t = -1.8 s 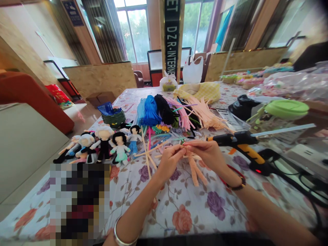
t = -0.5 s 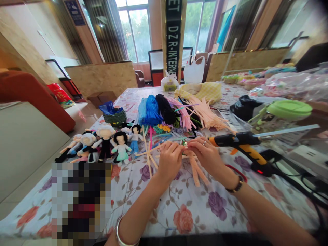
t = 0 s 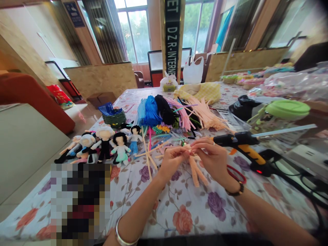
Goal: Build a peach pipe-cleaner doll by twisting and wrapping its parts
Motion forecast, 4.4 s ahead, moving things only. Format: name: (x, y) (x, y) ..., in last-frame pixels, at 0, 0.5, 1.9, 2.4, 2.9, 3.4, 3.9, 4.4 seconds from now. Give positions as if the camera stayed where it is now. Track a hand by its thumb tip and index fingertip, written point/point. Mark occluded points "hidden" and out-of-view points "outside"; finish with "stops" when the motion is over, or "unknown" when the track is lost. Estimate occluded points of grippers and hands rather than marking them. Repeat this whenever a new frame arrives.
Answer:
left hand: (191, 152)/(193, 155) (184, 148)/(185, 152) (186, 148)/(187, 148) (181, 147)/(183, 149) (190, 151)/(189, 152) (185, 148)/(186, 150) (186, 149)/(186, 151) (193, 156)/(191, 157)
right hand: (193, 147)/(192, 151) (186, 147)/(185, 148) (191, 147)/(191, 148) (188, 148)/(185, 147) (191, 150)/(191, 153) (187, 148)/(186, 148) (190, 148)/(186, 148) (198, 147)/(196, 154)

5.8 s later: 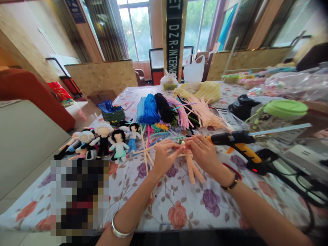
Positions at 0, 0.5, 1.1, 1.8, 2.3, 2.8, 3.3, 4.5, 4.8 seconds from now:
left hand: (185, 147)/(184, 151) (187, 149)/(185, 152) (189, 153)/(185, 156) (186, 150)/(186, 154) (189, 155)/(188, 158) (187, 151)/(185, 155) (186, 150)/(184, 157) (189, 155)/(186, 155) (184, 149)/(185, 151)
right hand: (187, 146)/(183, 147) (192, 144)/(189, 149) (185, 150)/(186, 153) (189, 147)/(185, 149) (189, 149)/(189, 155) (186, 149)/(184, 149) (187, 150)/(182, 150) (185, 155)/(184, 158) (185, 149)/(181, 149)

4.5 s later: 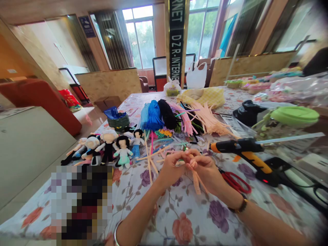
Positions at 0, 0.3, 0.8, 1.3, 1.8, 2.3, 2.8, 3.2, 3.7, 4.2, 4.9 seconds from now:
left hand: (194, 163)/(191, 164) (189, 157)/(189, 159) (189, 156)/(187, 158) (192, 159)/(191, 160) (193, 161)/(195, 159) (190, 159)/(195, 159) (192, 159)/(193, 161) (193, 161)/(191, 161) (189, 157)/(190, 158) (190, 156)/(192, 154) (189, 156)/(193, 153)
right hand: (190, 164)/(189, 167) (190, 157)/(186, 157) (190, 157)/(186, 156) (194, 155)/(192, 159) (190, 160)/(191, 162) (190, 157)/(190, 160) (190, 160)/(191, 160) (190, 162)/(192, 162) (189, 157)/(185, 155) (192, 155)/(189, 157) (191, 156)/(187, 154)

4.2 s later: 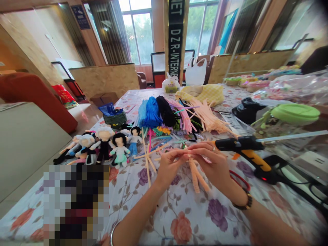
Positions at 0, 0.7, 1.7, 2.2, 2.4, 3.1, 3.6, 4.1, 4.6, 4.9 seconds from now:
left hand: (189, 155)/(192, 152) (188, 154)/(192, 152) (190, 158)/(193, 154) (189, 155)/(192, 152) (190, 156)/(192, 153) (189, 154)/(190, 151) (187, 150)/(187, 152) (185, 150)/(187, 146) (186, 151)/(182, 146) (185, 153)/(185, 152)
right hand: (192, 154)/(188, 155) (190, 154)/(187, 153) (191, 155)/(189, 159) (190, 155)/(188, 156) (191, 154)/(188, 156) (191, 152)/(190, 154) (190, 149)/(186, 155) (188, 149)/(187, 160) (188, 150)/(188, 162) (187, 151)/(188, 162)

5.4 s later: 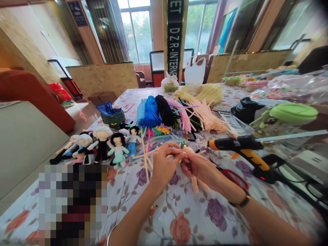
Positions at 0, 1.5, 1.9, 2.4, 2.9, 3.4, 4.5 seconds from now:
left hand: (184, 154)/(181, 151) (184, 153)/(174, 153) (184, 153)/(174, 153) (185, 152)/(174, 153) (185, 152)/(179, 149) (184, 153)/(176, 147) (187, 154)/(175, 152)

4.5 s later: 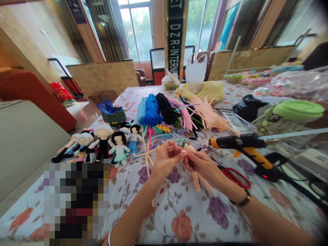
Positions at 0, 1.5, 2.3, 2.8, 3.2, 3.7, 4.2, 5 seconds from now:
left hand: (188, 152)/(176, 150) (189, 152)/(179, 150) (179, 155)/(183, 158) (185, 153)/(181, 154) (184, 156)/(181, 155) (181, 155)/(181, 159) (184, 151)/(179, 152) (180, 157)/(180, 155)
right hand: (186, 150)/(187, 163) (186, 151)/(185, 153) (187, 155)/(184, 155) (186, 151)/(187, 152) (186, 154)/(187, 155) (189, 152)/(184, 154) (184, 153)/(183, 154) (184, 157)/(183, 157)

